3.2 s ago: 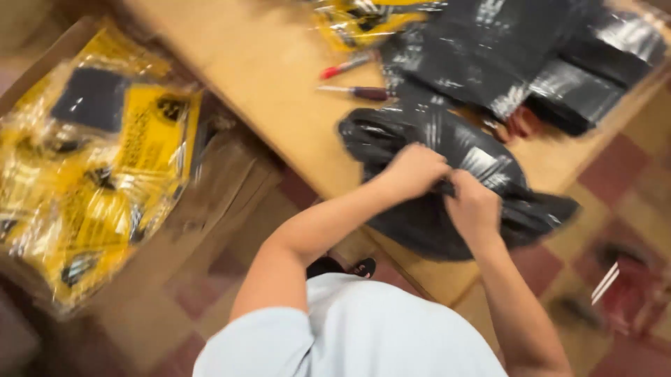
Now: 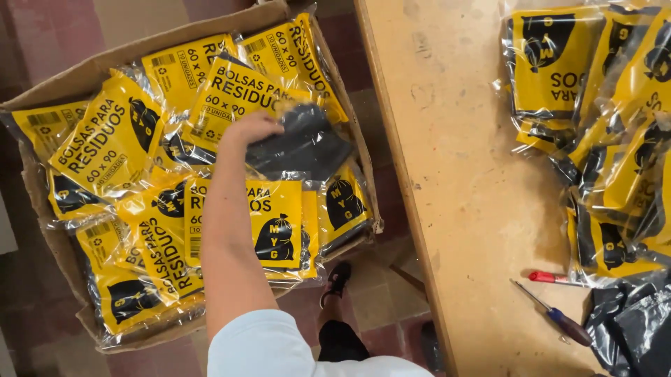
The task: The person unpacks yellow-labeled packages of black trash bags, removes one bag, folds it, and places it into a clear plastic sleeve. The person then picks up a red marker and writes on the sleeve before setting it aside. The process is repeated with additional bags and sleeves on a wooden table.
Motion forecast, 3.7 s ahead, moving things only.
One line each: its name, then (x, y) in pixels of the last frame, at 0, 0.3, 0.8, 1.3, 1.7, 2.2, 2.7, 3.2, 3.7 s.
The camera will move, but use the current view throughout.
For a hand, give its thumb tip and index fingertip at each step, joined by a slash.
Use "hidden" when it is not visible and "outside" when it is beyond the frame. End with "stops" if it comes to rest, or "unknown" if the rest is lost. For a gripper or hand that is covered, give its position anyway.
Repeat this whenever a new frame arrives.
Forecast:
yellow-labeled trash bag package: (297, 145) (304, 148) (266, 154) (266, 145) (268, 152) stops
blue and red screwdriver: (558, 318) (558, 318) (558, 318) (558, 318) (558, 318) (558, 318) (534, 300) outside outside
left hand: (295, 140)/(281, 130) (289, 139)/(288, 130) (267, 204)/(265, 197) (297, 196)/(279, 172) outside outside outside outside outside

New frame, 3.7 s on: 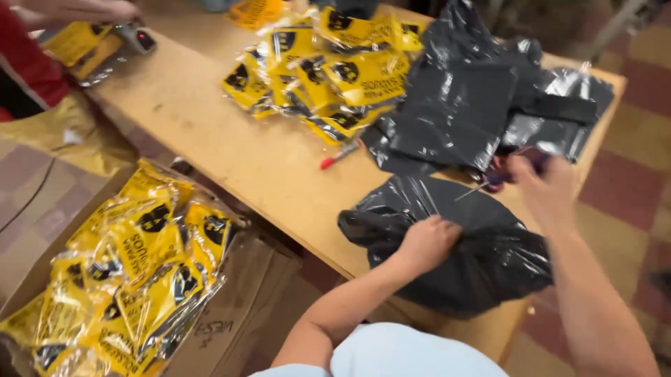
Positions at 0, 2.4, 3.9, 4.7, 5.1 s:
filled black plastic bag: (446, 246) (432, 226) (441, 246) (446, 254) (445, 251)
blue and red screwdriver: (501, 176) (362, 191) stops
left hand: (447, 237)/(450, 238) (455, 235)/(471, 226) (434, 254)/(425, 246) (407, 217)/(406, 214) (415, 235)/(424, 234)
right hand: (518, 159)/(521, 167) (468, 259)/(470, 209) (455, 252)/(458, 257) (458, 253)/(461, 259) (460, 260)/(465, 250)

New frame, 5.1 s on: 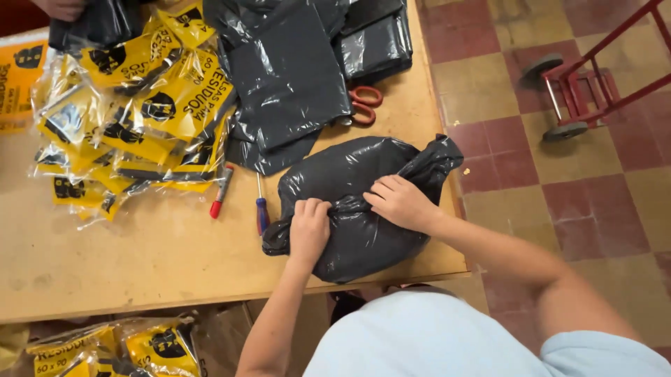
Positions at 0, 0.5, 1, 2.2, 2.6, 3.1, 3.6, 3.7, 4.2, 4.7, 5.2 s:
filled black plastic bag: (354, 207) (357, 215) (352, 207) (342, 184) (349, 204) (353, 207) (358, 220) (358, 217) (360, 220) (362, 222) (342, 229)
left hand: (323, 214)/(329, 207) (318, 221)/(316, 198) (327, 212)/(316, 219) (328, 205)/(312, 217) (322, 213)/(267, 208) (329, 222)/(306, 229) (335, 237)/(319, 241) (338, 241)/(323, 243) (412, 222)/(418, 226) (405, 211)/(408, 225) (357, 241)/(351, 250)
right hand: (370, 206)/(367, 195) (365, 204)/(366, 200) (363, 197)/(375, 196) (372, 185)/(392, 179) (371, 190)/(397, 154) (390, 197)/(390, 194) (412, 197)/(429, 210) (397, 211)/(388, 217) (330, 189)/(353, 196) (322, 222)/(341, 224) (331, 219)/(349, 223)

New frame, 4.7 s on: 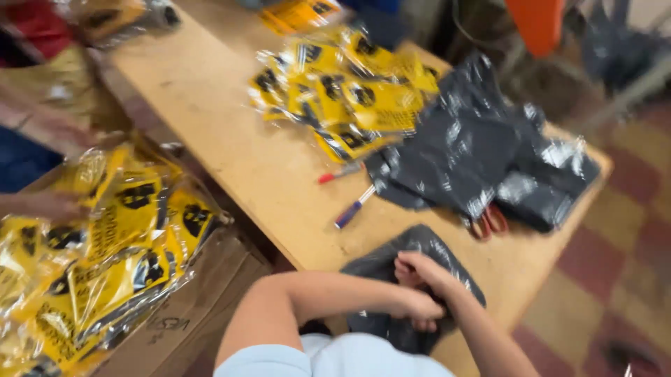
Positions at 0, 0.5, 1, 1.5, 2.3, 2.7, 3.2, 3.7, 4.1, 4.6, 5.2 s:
filled black plastic bag: (411, 288) (403, 275) (395, 271) (403, 275) (399, 274) (396, 276) (404, 274) (414, 260) (417, 263) (418, 268) (406, 279)
left hand: (442, 318)/(433, 330) (409, 291)/(394, 293) (418, 254)/(412, 256) (414, 266)/(424, 263) (412, 273)/(407, 278) (410, 277)/(413, 277) (381, 264)/(385, 261) (419, 254)/(403, 260) (405, 276)/(388, 264) (398, 265)/(383, 258) (433, 275)/(434, 269)
right hand: (394, 254)/(407, 270) (404, 260)/(411, 275) (404, 278)/(408, 277) (415, 279)/(414, 287) (410, 286)/(421, 280) (405, 283)/(416, 280) (407, 276)/(419, 284) (425, 264)/(429, 272) (431, 267)/(450, 284) (439, 273)/(453, 292) (425, 286)/(424, 277)

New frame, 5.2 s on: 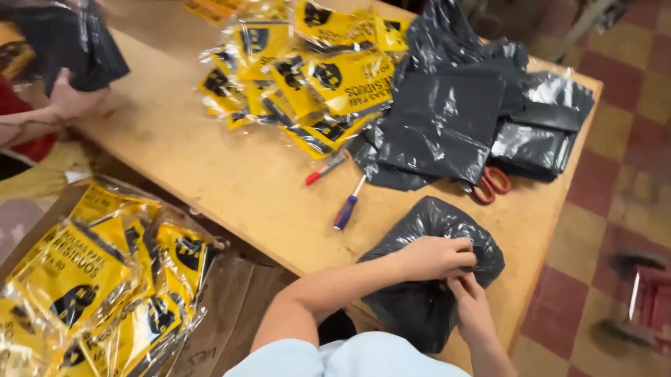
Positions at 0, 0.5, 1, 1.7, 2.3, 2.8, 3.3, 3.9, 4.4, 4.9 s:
filled black plastic bag: (430, 272) (425, 277) (424, 276) (431, 279) (426, 268) (448, 235) stops
red marker: (327, 168) (327, 168) (327, 168) (327, 168) (327, 168) (327, 168) (331, 171) (427, 332) outside (410, 318)
red marker cap: (312, 178) (312, 178) (312, 178) (312, 178) (312, 178) (312, 178) (342, 233) (396, 332) (381, 327) (439, 245)
left hand: (461, 269)/(460, 263) (435, 269)/(461, 275) (445, 268)/(439, 269) (440, 259)/(438, 265) (399, 231)/(383, 220) (425, 213)/(402, 203) (314, 188)/(316, 184) (399, 361)/(385, 371) (386, 351)/(379, 358) (440, 258)/(445, 249)
right hand: (451, 275)/(447, 264) (449, 270)/(449, 261) (441, 273)/(444, 273) (449, 273)/(445, 272) (470, 304)/(493, 290) (476, 236)/(492, 221) (501, 273)/(508, 265) (409, 315)/(409, 323) outside (410, 314)/(413, 303)

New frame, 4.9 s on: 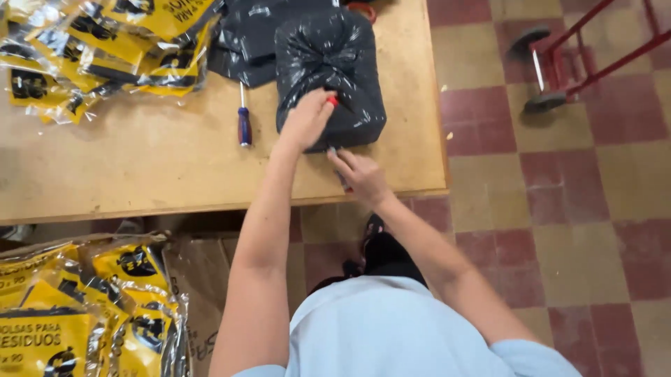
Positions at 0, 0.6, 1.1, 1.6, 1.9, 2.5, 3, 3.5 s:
filled black plastic bag: (329, 80) (329, 80) (329, 80) (329, 80) (329, 80) (329, 84) (439, 165) (578, 212)
red marker: (341, 173) (356, 178) (358, 166) (326, 184) (284, 146) (233, 113) stops
red marker cap: (332, 101) (324, 96) (317, 192) (304, 210) (269, 173) (232, 132) stops
left hand: (333, 105)/(335, 97) (322, 96)/(326, 100) (320, 199)/(317, 187) (307, 215)/(298, 206) (268, 176)/(258, 171) (261, 122)/(256, 125) (371, 179)/(367, 185) (482, 145)/(480, 138)
right hand: (336, 169)/(329, 155) (351, 172)/(347, 158) (345, 171)/(344, 164) (312, 190)/(313, 188) (286, 154)/(288, 145) (330, 74)/(319, 58) (452, 157)/(453, 134) (590, 209)/(593, 195)

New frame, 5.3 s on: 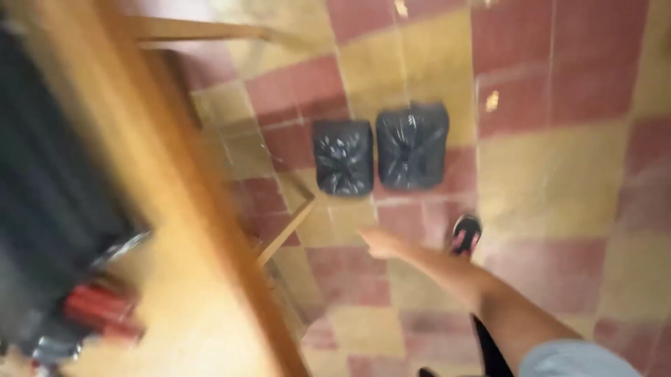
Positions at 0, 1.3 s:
right hand: (366, 245)/(357, 234) outside

